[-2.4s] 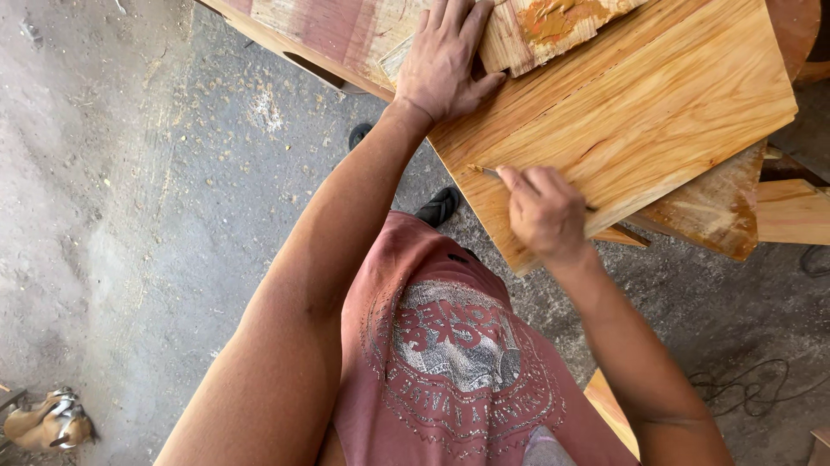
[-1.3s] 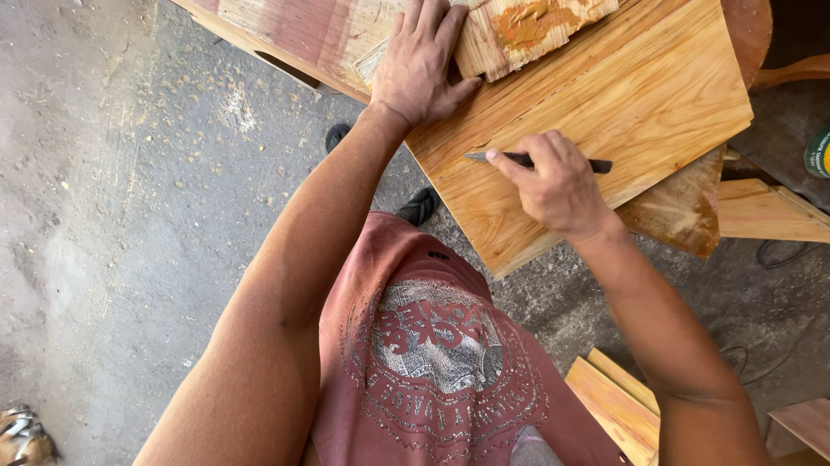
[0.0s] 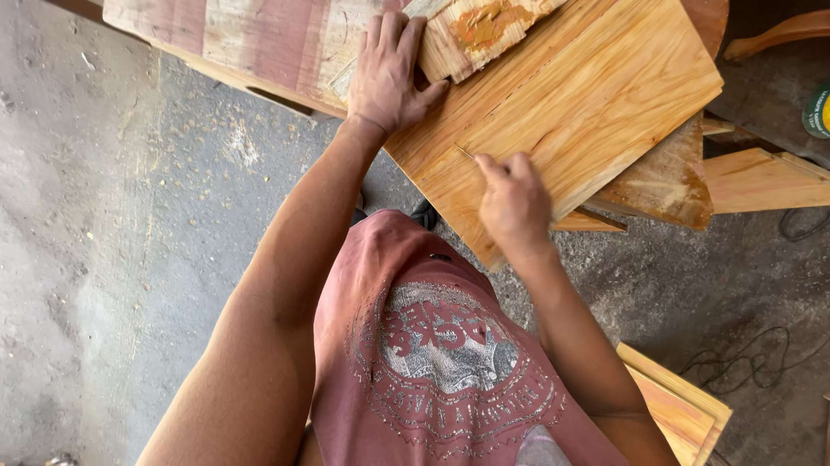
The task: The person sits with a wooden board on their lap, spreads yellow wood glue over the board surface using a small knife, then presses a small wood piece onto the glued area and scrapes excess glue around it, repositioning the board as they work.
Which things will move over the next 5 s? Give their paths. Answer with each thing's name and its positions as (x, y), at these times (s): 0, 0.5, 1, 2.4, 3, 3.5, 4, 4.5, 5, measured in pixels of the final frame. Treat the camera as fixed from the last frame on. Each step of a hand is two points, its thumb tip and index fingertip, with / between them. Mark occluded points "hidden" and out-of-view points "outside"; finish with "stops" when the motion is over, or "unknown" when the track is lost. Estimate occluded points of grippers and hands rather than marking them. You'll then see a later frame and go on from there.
small knife with dark handle: (493, 173) (528, 140) (502, 164) (584, 107) (575, 109) (594, 108) (534, 152) (560, 129) (530, 142)
left hand: (443, 85)/(420, 19) (442, 82)/(418, 15) (446, 83)/(421, 19) (460, 94)/(434, 24) (454, 95)/(429, 27) (446, 95)/(421, 28) stops
right hand: (493, 173)/(483, 154) (506, 150)/(504, 130) (506, 155)/(501, 134) (572, 102)/(557, 92) (555, 111)/(527, 115) (581, 110)/(563, 103) (526, 147)/(517, 129) (535, 148)/(523, 124) (531, 145)/(519, 116)

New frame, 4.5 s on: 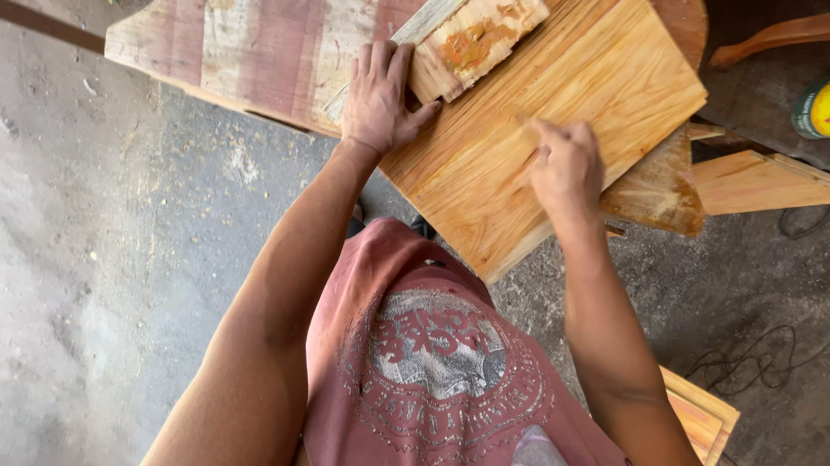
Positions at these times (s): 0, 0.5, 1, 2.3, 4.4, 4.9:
small knife with dark handle: (551, 140) (523, 153) (532, 151) (623, 155) (527, 252) (527, 243)
right hand: (528, 159)/(515, 137) (523, 156)/(510, 129) (523, 150)/(514, 131) (617, 155)/(620, 137) (523, 254)/(507, 235) (518, 249)/(508, 234)

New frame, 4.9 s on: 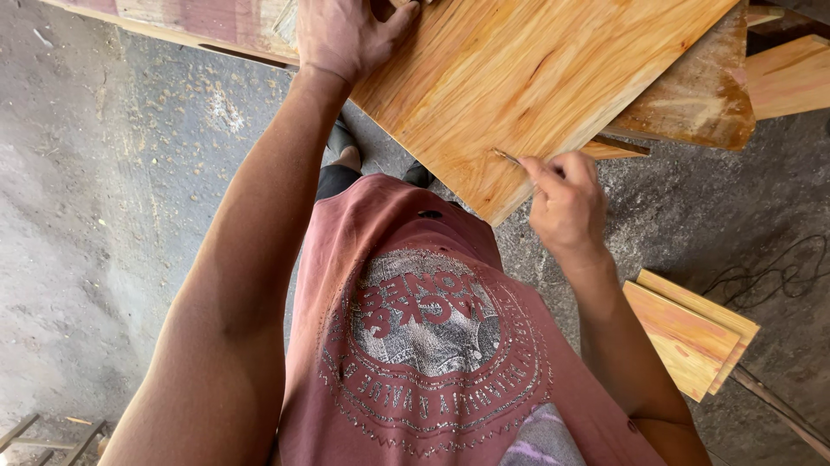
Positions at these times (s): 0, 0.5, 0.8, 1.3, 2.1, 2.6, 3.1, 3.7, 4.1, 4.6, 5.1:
small knife with dark handle: (538, 173) (568, 160) (596, 38) outside outside outside outside outside outside outside outside
left hand: (414, 7)/(383, 13) (410, 5)/outside (415, 5)/outside stops
right hand: (528, 181)/(516, 164) (558, 159)/(550, 141) (596, 44)/(597, 18) outside outside outside outside outside outside outside outside

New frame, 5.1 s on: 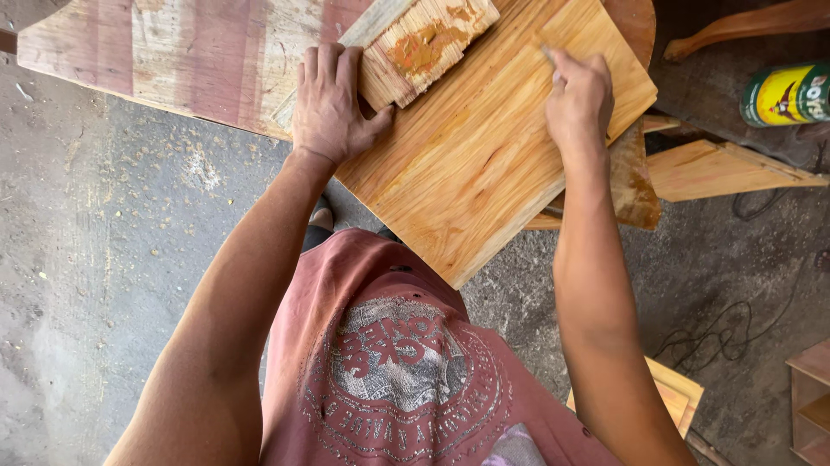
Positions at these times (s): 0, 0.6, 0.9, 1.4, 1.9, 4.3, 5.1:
small knife with dark handle: (565, 78) (558, 69) (558, 77) (541, 126) (522, 247) (508, 65) (557, 162)
large golden wooden board: (493, 119) (493, 119) (493, 119) (493, 119) (474, 106) (373, 53) (440, 64)
small wood piece smeared with orange paste: (424, 48) (424, 48) (424, 48) (424, 48) (306, 9) outside outside
left hand: (387, 110)/(354, 49) (388, 109)/(357, 49) (391, 109)/(358, 51) (389, 110)/(356, 51) (298, 63)/(293, 32) (235, 16)/outside (285, 73)/(276, 73)
right hand: (568, 67)/(562, 48) (569, 65)/(562, 39) (570, 71)/(563, 47) (539, 132)/(539, 113) (508, 239)/(503, 252) (516, 77)/(509, 70) (557, 163)/(556, 167)

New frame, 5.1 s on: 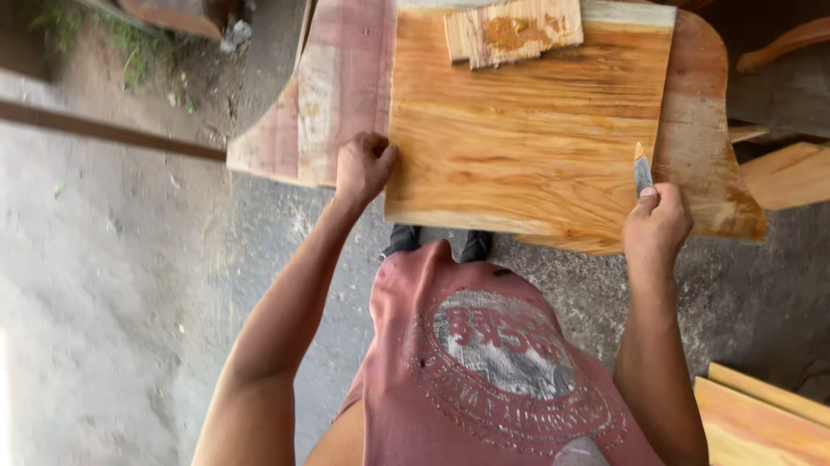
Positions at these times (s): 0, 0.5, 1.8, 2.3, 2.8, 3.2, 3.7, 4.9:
small knife with dark handle: (645, 186) (489, 148) (536, 155) (562, 155) (535, 165) (529, 152) (559, 161) (604, 156)
large golden wooden board: (527, 119) (504, 117) stops
left hand: (394, 144)/(386, 145) (377, 117)/(378, 114) (416, 152)/(383, 121) stops
right hand: (645, 187)/(644, 191) (485, 149)/(480, 134) (531, 159)/(521, 138) (555, 165)/(552, 149) (538, 172)/(533, 147) (536, 159)/(539, 140) (550, 162)/(551, 143) (601, 158)/(590, 141)

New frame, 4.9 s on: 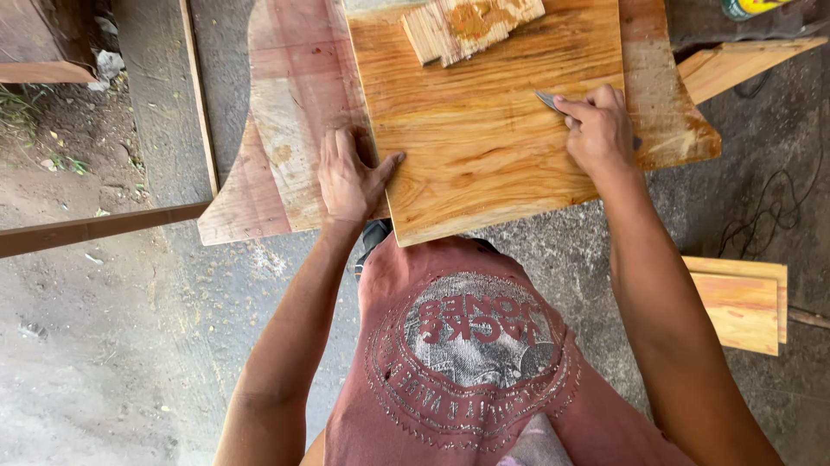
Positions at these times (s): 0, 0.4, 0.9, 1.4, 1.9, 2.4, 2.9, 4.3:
small knife with dark handle: (575, 113) (523, 127) (541, 136) (532, 118) (539, 127) (540, 119) (504, 132) (562, 110)
left hand: (400, 154)/(360, 136) (399, 156)/(358, 140) (400, 157)/(359, 139) (398, 156)/(358, 138) (399, 155)/(359, 140) (401, 153)/(360, 138) (399, 154)/(359, 139) (380, 145)/(332, 142)
right hand: (571, 116)/(558, 101) (521, 132)/(518, 114) (537, 136)/(536, 117) (530, 122)/(525, 101) (541, 125)/(538, 103) (527, 133)/(523, 107) (523, 138)/(515, 111) (566, 117)/(560, 99)

